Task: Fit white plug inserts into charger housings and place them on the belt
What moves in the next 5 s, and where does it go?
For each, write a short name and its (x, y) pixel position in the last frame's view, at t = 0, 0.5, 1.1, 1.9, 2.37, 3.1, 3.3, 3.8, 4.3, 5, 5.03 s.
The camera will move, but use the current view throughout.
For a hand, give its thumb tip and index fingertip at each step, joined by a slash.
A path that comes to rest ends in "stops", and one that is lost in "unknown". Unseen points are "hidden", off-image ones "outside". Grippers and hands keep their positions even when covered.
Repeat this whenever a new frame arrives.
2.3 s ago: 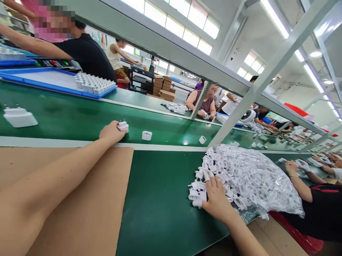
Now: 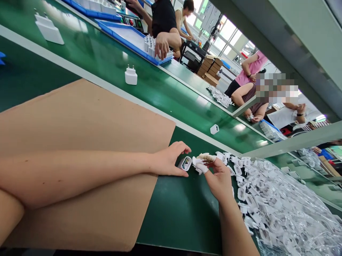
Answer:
white charger housing: (185, 164) (186, 163) (185, 162) (185, 162) (193, 126) (176, 111) stops
white charger housing: (214, 129) (214, 129) (214, 129) (214, 129) (214, 129) (178, 111) (189, 118) (192, 162) (185, 159) (183, 160) (182, 160)
white plug insert: (198, 164) (192, 163) (191, 162) (191, 162) (194, 125) (178, 107) stops
white plug insert: hidden hidden hidden hidden hidden (212, 169) (225, 167) (206, 164) (191, 160) (187, 160) (187, 160)
left hand: (185, 175)/(192, 155) (189, 171)/(187, 166) (188, 170)/(186, 167) (188, 171)/(184, 167) (197, 134)/(198, 128) (175, 110)/(174, 106) (188, 121)/(181, 115) (190, 168)/(190, 159) (189, 168)/(183, 161) stops
right hand: (199, 163)/(200, 156) (198, 165)/(190, 156) (197, 164)/(187, 158) (198, 168)/(190, 165) (204, 175)/(203, 164) (196, 164)/(196, 157) (207, 158)/(204, 153) (199, 159)/(199, 154) (196, 162)/(188, 158) stops

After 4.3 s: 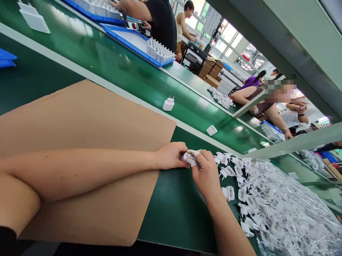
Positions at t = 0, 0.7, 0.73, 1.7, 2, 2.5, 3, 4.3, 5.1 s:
white charger housing: (185, 157) (181, 158) (181, 158) (178, 157) (180, 158) (193, 167) (194, 117) (144, 88) (144, 88)
white charger housing: (212, 130) (212, 130) (212, 130) (212, 130) (212, 130) (212, 130) (212, 130) (191, 161) (181, 159)
white plug insert: (191, 158) (180, 159) (179, 159) (176, 158) (179, 159) (199, 170) (196, 115) (145, 82) (145, 82)
white plug insert: hidden hidden hidden hidden hidden hidden (202, 155) (207, 159) (191, 157)
left hand: (190, 167)/(183, 160) (190, 168)/(184, 159) (190, 168)/(184, 159) (189, 168)/(183, 159) (190, 167)/(183, 159) (189, 169)/(189, 159) (190, 121)/(190, 114) (189, 168)/(194, 153) (189, 166)/(187, 161)
right hand: (196, 161)/(188, 157) (197, 159)/(190, 154) (196, 159)/(190, 155) (196, 160)/(189, 157) (196, 161)/(193, 163) (194, 161)/(193, 155) (203, 162)/(200, 150) (208, 159)/(206, 152) (197, 159)/(191, 154)

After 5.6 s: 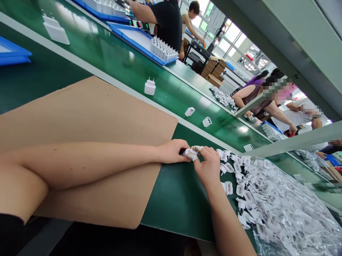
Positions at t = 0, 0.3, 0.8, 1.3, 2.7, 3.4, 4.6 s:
white charger housing: (188, 153) (197, 144) (58, 21) stops
white charger housing: (190, 112) (190, 112) (194, 115) (198, 118) (189, 152) (191, 150) (189, 153)
white plug insert: (192, 153) (197, 141) (57, 13) stops
white plug insert: hidden hidden (260, 166) (277, 175) (204, 148) (200, 146) (196, 153)
left hand: (191, 160)/(187, 157) (193, 147)/(194, 142) (189, 114)/(190, 99) (187, 119)/(187, 110) (189, 169)/(192, 150) (189, 159)/(193, 156) (188, 162)/(188, 157)
right hand: (197, 156)/(193, 154) (202, 151)/(207, 140) (216, 158)/(217, 151) (216, 153)/(217, 147) (200, 156)/(202, 148) (203, 155)/(199, 146) (199, 157)/(191, 152)

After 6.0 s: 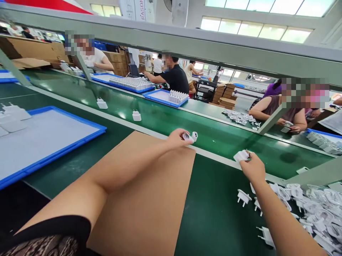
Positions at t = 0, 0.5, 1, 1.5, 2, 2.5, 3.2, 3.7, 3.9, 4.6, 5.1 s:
white charger housing: (242, 156) (227, 157) stops
white charger housing: (187, 138) (210, 180) stops
white charger housing: (194, 136) (194, 136) (182, 128) (211, 207) (207, 198) (200, 196) (210, 196) (208, 141) (205, 141) (193, 139) (193, 139)
white charger housing: hidden hidden (246, 161) (246, 161) (246, 161) (246, 161) (246, 161) (246, 161) (246, 161) (233, 152) (226, 219)
white plug insert: (245, 154) (229, 153) stops
white plug insert: hidden hidden (244, 200) (238, 205) (217, 193) (203, 195) (211, 193) (209, 140) (207, 139) (195, 137) (195, 137)
white plug insert: hidden hidden hidden hidden hidden hidden hidden (255, 186) (256, 189) (246, 187) (244, 189)
left hand: (191, 142)/(188, 135) (214, 171)/(210, 157) (189, 131)/(186, 124) (215, 216)/(216, 189) (212, 210)/(213, 198) (212, 207)/(206, 201) (211, 195)/(211, 186) (209, 144)/(204, 139) (218, 141)/(215, 130) (230, 150)/(228, 143) (219, 217)/(221, 209)
right hand: (244, 159)/(243, 154) (244, 173)/(244, 165) (243, 190)/(243, 187) (229, 190)/(229, 182) (221, 191)/(221, 183) (221, 202)/(210, 192) (230, 188)/(231, 174) (259, 190)/(260, 181) (259, 193)/(255, 182) (248, 188)/(243, 183) (238, 183)/(232, 177)

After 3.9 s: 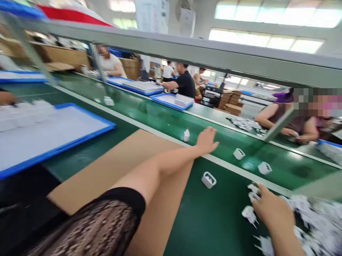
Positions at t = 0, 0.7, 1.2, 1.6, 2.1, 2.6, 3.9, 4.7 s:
white charger housing: (198, 138) (149, 122) stops
white charger housing: (239, 154) (231, 152) (217, 211) (208, 201) (204, 199) (202, 197) (191, 137) (179, 133)
white charger housing: (265, 169) (265, 169) (265, 169) (265, 169) (265, 169) (265, 169) (265, 169) (196, 135)
white plug insert: (198, 136) (149, 119) stops
white plug insert: (254, 192) (247, 194) (252, 194) (219, 179) (210, 194) (204, 195) (193, 134) (180, 130)
white plug insert: hidden hidden hidden hidden (223, 179) (223, 179) (229, 179) (233, 187)
left hand: (218, 143)/(216, 132) (229, 153)/(228, 146) (212, 213)/(215, 206) (209, 212)/(210, 201) (210, 211)/(209, 201) (209, 211)/(207, 203) (195, 139)/(193, 138) (198, 137)/(198, 132)
right hand: (257, 198)/(254, 186) (245, 191)/(241, 186) (233, 182)/(228, 177) (221, 189)/(221, 180) (220, 204)/(214, 196) (222, 205)/(213, 199) (226, 186)/(225, 175) (229, 184)/(230, 181)

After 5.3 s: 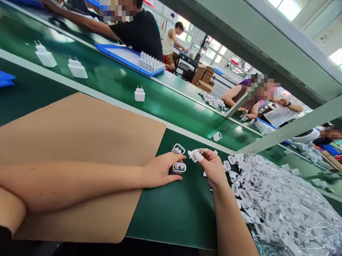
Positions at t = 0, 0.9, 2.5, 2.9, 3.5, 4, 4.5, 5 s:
white charger housing: (179, 168) (176, 165) (169, 107) (159, 104) stops
white charger housing: (217, 136) (217, 136) (217, 136) (181, 118) (185, 161) (180, 165) (176, 164) (176, 165)
white plug insert: (194, 155) (182, 162) (171, 105) (160, 100) stops
white plug insert: hidden hidden (213, 157) (210, 156) (202, 152) (190, 162) (181, 164) (180, 164)
left hand: (180, 175)/(186, 162) (179, 175)/(183, 162) (172, 114)/(171, 110) (177, 119)/(187, 119) (184, 163)/(185, 160) (181, 173)/(182, 166) (181, 172)/(175, 169) (181, 173)/(175, 169)
right hand: (194, 152)/(195, 152) (188, 164)/(187, 161) (212, 156)/(211, 151) unknown

